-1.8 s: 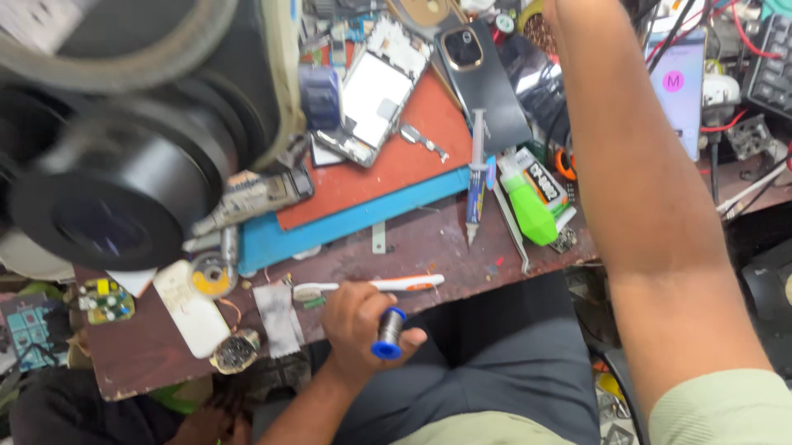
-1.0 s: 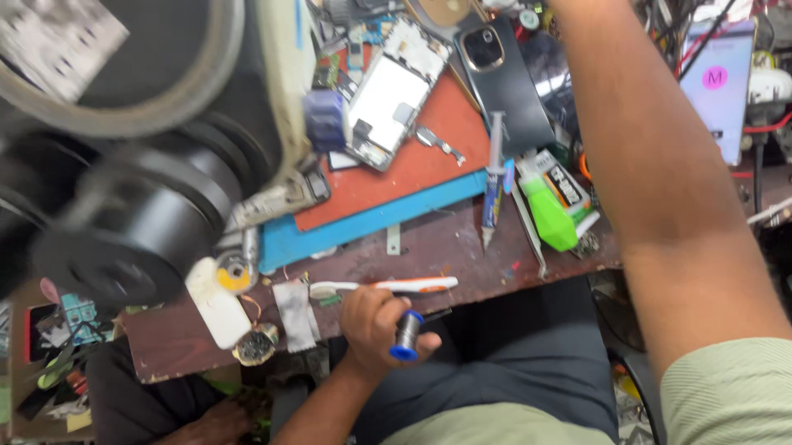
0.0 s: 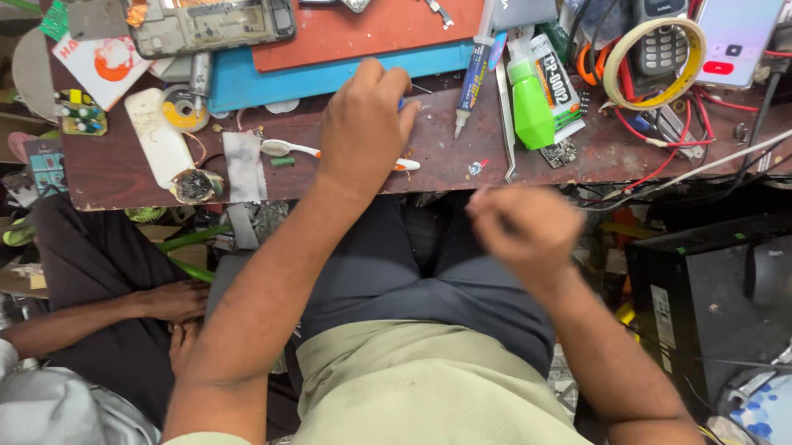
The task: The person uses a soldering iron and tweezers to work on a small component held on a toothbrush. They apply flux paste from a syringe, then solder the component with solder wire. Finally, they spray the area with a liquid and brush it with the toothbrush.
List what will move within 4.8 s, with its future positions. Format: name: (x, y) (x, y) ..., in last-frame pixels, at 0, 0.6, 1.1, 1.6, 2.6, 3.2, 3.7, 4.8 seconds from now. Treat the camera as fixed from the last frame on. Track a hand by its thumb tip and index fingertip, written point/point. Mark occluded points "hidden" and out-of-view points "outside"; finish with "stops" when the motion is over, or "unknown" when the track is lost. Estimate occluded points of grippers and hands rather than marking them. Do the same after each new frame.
blue solder wire spool: (402, 106) (388, 91) stops
green spray bottle: (528, 99) (587, 89) (592, 176) (474, 233) (458, 223) (459, 214) (456, 219) (518, 114)
left hand: (417, 107)/(399, 92) (364, 164)/(360, 155) (363, 173)/(365, 151) (359, 159)/(364, 141) (363, 148)/(364, 125) (354, 137)/(357, 118) (354, 144)/(355, 122) (357, 153)/(356, 137)
right hand: (477, 197)/(486, 197) (557, 88)/(574, 47) (549, 179)/(548, 141) (454, 223)/(442, 170) (420, 206)/(422, 169) (416, 197)/(431, 154) (416, 208)/(427, 158) (461, 114)/(499, 77)

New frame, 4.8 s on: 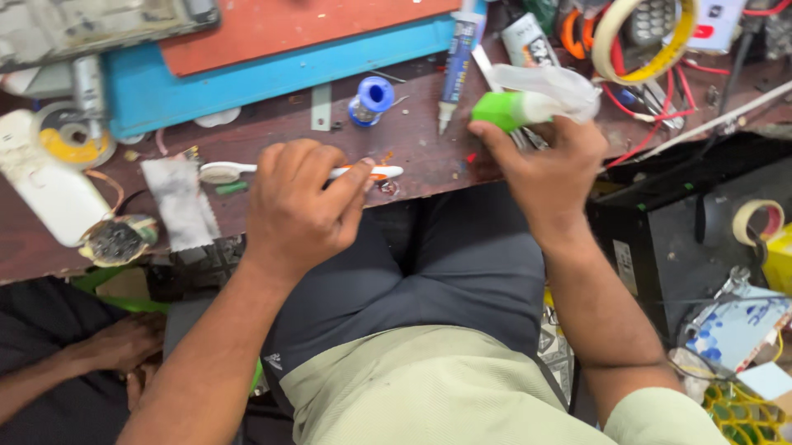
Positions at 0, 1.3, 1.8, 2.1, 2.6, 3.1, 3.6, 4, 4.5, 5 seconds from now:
green spray bottle: (526, 108) (524, 64) stops
white and orange toothbrush: (302, 172) (302, 172) (302, 172) (319, 183) (491, 205) (527, 215) (474, 213) (466, 218) (465, 196) (461, 217)
left hand: (366, 183)/(365, 166) (368, 193)/(369, 173) (360, 194)/(362, 177) (364, 197)/(364, 185) (364, 178)/(360, 171) (398, 166)/(382, 160) (395, 160)/(377, 149) (393, 160)/(375, 149) (395, 161)/(375, 152) (389, 165)/(369, 153)
right hand: (480, 122)/(524, 78) (559, 119)/(548, 104) (397, 191)/(380, 175) (390, 190)/(369, 167) (516, 250)/(503, 216) (506, 263)/(474, 259) (490, 225)/(480, 209) (482, 223)/(468, 207) (491, 213)/(477, 198) (482, 219)/(464, 208)

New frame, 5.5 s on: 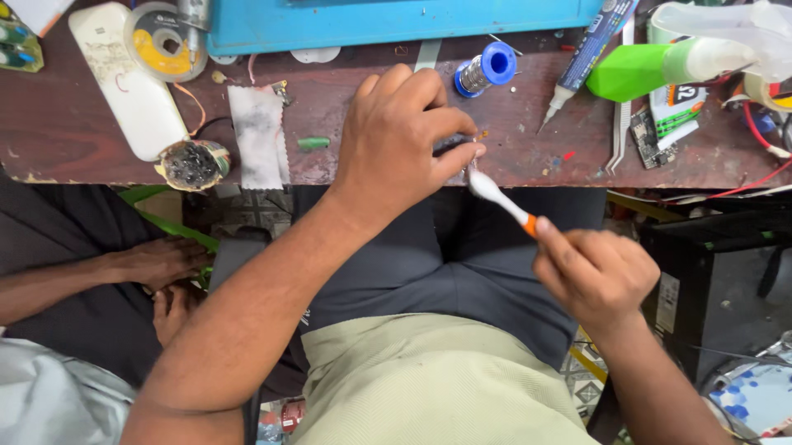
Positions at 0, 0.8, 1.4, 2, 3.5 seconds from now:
white and orange toothbrush: (526, 221) (509, 262) (485, 289) (520, 275) (362, 91)
left hand: (481, 154)/(465, 138) (488, 158)/(473, 149) (490, 153)/(478, 145) (478, 143)/(456, 143) (356, 105)/(349, 89)
right hand: (551, 242)/(541, 225) (531, 277)/(528, 261) (515, 297)/(508, 286) (540, 289)/(538, 279) (489, 306)/(474, 286)

